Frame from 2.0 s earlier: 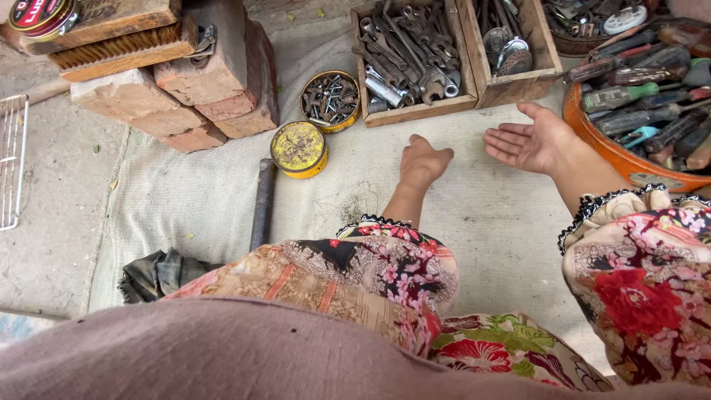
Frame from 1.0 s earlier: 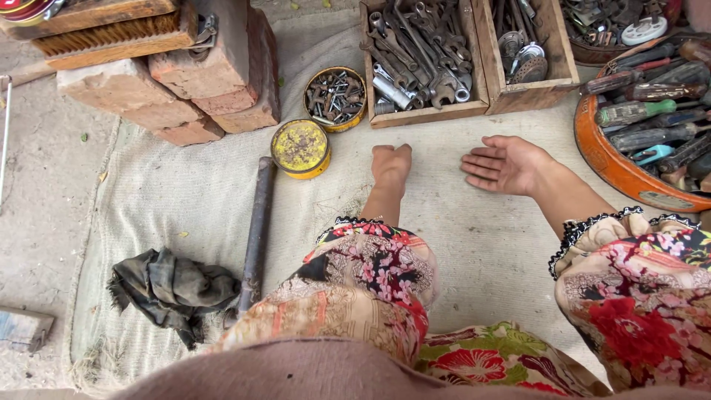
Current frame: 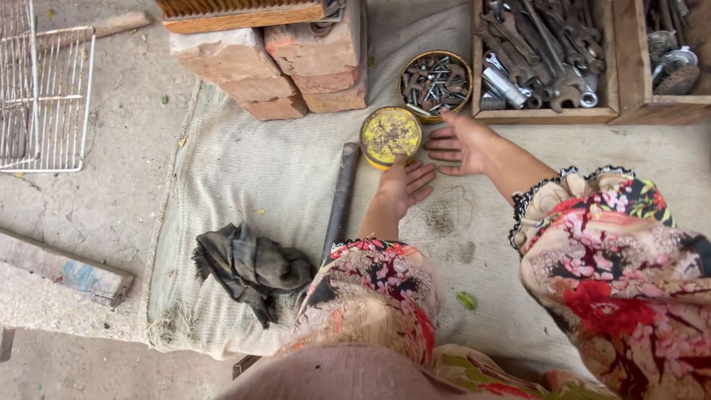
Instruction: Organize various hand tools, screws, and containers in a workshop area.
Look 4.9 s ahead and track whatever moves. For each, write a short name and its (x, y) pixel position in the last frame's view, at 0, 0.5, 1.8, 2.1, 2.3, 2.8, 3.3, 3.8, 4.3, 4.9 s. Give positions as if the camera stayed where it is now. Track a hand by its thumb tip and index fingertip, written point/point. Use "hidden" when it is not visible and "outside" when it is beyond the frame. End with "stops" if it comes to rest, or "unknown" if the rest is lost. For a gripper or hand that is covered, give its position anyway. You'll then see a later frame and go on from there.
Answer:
closed yellow tin with rusty lid: (391, 137) (383, 139) (382, 147) (383, 162) (378, 176) (378, 160) (397, 159) (401, 177) (385, 178) (392, 196)
open yellow tin of screws: (435, 86) (428, 93) (428, 101) (432, 119) (432, 135) (484, 189) (549, 177) (537, 179) (526, 168) (521, 186)
left hand: (400, 151)/(422, 162) (395, 156)/(415, 165) (390, 166)/(404, 175) (386, 184)/(399, 193) (380, 198)/(392, 207) (383, 179)/(394, 188) (397, 179)/(408, 189) (402, 198)/(410, 208) (330, 211)/(313, 206) (330, 220)/(304, 211)
right hand: (444, 112)/(430, 136) (439, 118)/(433, 127) (444, 122)/(435, 141) (453, 135)/(448, 154) (455, 150)/(448, 170) (503, 211)/(484, 228) (545, 197)/(516, 211) (533, 204)/(508, 214) (503, 186)/(489, 202) (419, 211)/(420, 202)

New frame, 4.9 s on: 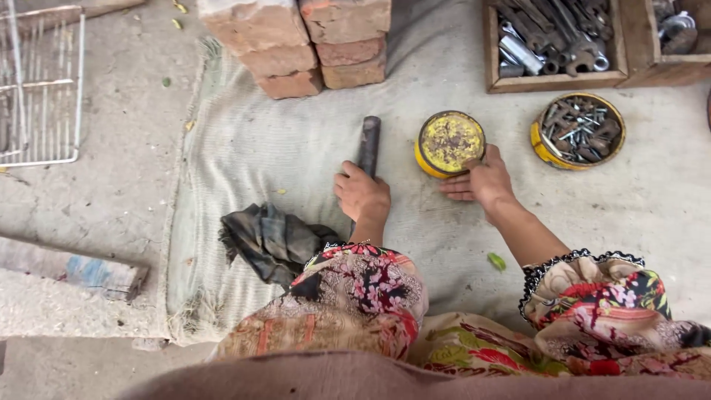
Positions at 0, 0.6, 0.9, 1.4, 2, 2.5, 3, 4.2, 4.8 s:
closed yellow tin with rusty lid: (450, 144) (484, 144) (491, 145) (506, 146) (532, 175) (526, 174) (521, 167) (468, 49) (469, 32)
open yellow tin of screws: (579, 130) (579, 130) (592, 112) (596, 111) (545, 91) (456, 110) (452, 106) outside outside
left hand: (378, 178)/(351, 171) (464, 146)/(442, 136) (463, 150)/(447, 140) (476, 148)/(461, 146) (500, 173)/(487, 160) (494, 165)/(483, 160) (440, 131)/(451, 140) (455, 9)/(434, 26) (456, 27)/(434, 19)
right hand: (473, 159)/(471, 152) (588, 152)/(562, 165) (596, 143)/(560, 159) (595, 139)/(564, 156) (566, 107)/(554, 129) (497, 111)/(491, 121) (535, 156)/(536, 150) (483, 73)/(490, 67) (459, 77)/(481, 57)

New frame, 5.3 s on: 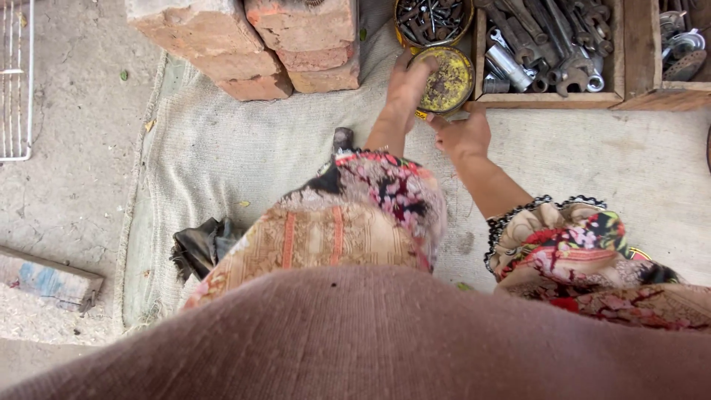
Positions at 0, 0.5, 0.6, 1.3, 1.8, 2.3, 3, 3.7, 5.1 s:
closed yellow tin with rusty lid: (442, 80) (449, 96) stops
red and black shoe polish tin: (637, 256) (637, 256) (637, 256) (564, 221) (481, 183) (372, 107) outside outside outside
left hand: (438, 66)/(407, 48) (527, 207)/(490, 183) (562, 241)/(534, 218) (626, 320)/(598, 285) (492, 296)/(476, 267) (314, 240)/(297, 209) outside outside (285, 192)/(279, 190)
right hand: (427, 117)/(460, 109) (590, 233)/(588, 226) (627, 264)/(630, 251) (683, 322)/(685, 309) (561, 295)/(558, 289) (380, 236)/(382, 224) (56, 139)/outside outside (302, 168)/(327, 139)

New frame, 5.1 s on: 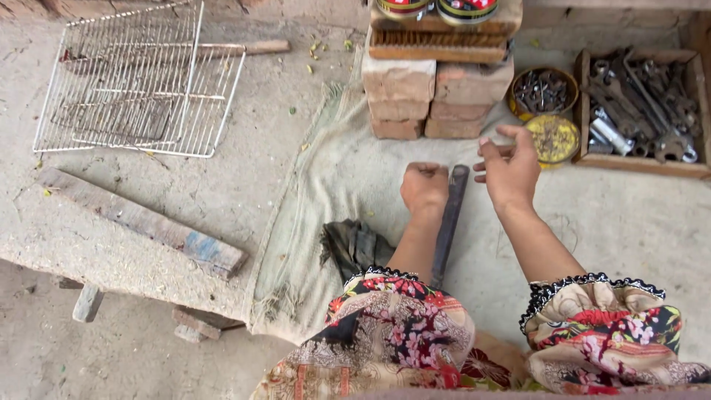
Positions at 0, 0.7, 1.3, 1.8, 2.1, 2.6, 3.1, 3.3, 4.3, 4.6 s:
hammer with dark metal handle: (447, 236) (444, 229) (443, 230) (452, 226) (481, 204) (497, 156) (490, 157) (488, 164) (488, 163) (487, 149)
left hand: (443, 167)/(434, 168) (449, 252)/(426, 235) (440, 243)/(425, 237) (444, 239)/(436, 237) (481, 220)/(467, 217) (499, 164)/(488, 166) (476, 201)/(448, 191) (468, 217)/(441, 216) (473, 220)/(470, 231) (473, 200)/(473, 212)
right hand: (484, 140)/(499, 128) (437, 233)/(447, 248) (438, 241)/(446, 253) (443, 233)/(459, 242) (473, 214)/(483, 221) (491, 164)/(501, 172) (501, 199)/(513, 202) (494, 220)/(509, 220) (489, 222)/(480, 225) (491, 206)/(479, 208)

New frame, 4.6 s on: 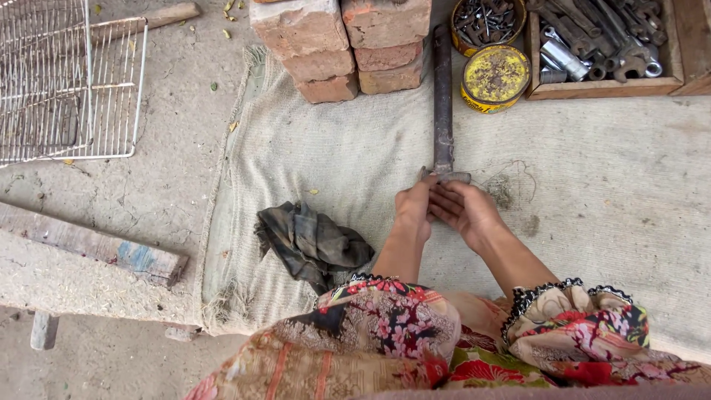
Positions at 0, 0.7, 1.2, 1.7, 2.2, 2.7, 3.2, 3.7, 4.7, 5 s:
hammer with dark metal handle: (443, 107) (443, 35) (432, 36) (440, 28) stops
left hand: (432, 174)/(436, 186) (446, 100)/(448, 107) (425, 92)/(424, 88) (426, 100)/(427, 96) (453, 129)/(452, 124) (481, 172)/(476, 161) (505, 243)/(489, 212) (509, 256)/(493, 207) (705, 257)/(686, 227) outside/(708, 209)
right hand: (450, 181)/(438, 183) (454, 108)/(448, 110) (444, 96)/(445, 88) (447, 103)/(451, 95) (496, 127)/(482, 134) (506, 173)/(494, 176) (515, 253)/(535, 223) (528, 269)/(540, 219) outside outside

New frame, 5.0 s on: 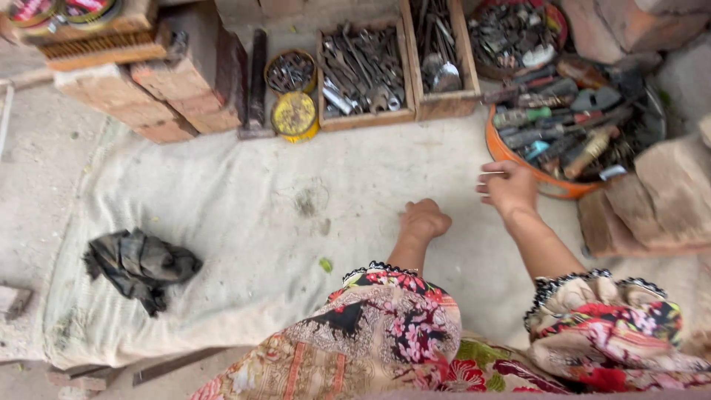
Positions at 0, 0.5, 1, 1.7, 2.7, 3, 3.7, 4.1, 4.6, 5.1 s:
maroon-handled screwdriver: (508, 93) (508, 93) (518, 103) (485, 122) (520, 123) (530, 120) (536, 113) stops
green-handled screwdriver: (522, 116) (552, 122) (539, 123) (528, 103) (577, 123) (589, 128) stops
tool with worn tan wooden handle: (591, 152) (591, 152) (591, 152) (591, 152) (591, 152) (591, 152) (591, 152) (609, 150) (608, 153) (637, 140)
left hand: (440, 217)/(432, 208) (495, 120)/(495, 104) (506, 103)/(500, 102) (478, 120)/(477, 121) (503, 129)/(502, 127) (510, 127)/(513, 123) (514, 137)/(516, 112) (527, 147)/(518, 119) (567, 159)/(586, 140) (575, 158)/(590, 138)
right hand: (490, 178)/(483, 168) (513, 121)/(527, 102) (506, 131)/(518, 111) (497, 99)/(515, 92) (548, 140)/(567, 129) (550, 143)/(566, 124) (566, 145)/(586, 123) (587, 153)/(611, 151) (585, 164)/(599, 178) (639, 136)/(618, 152)

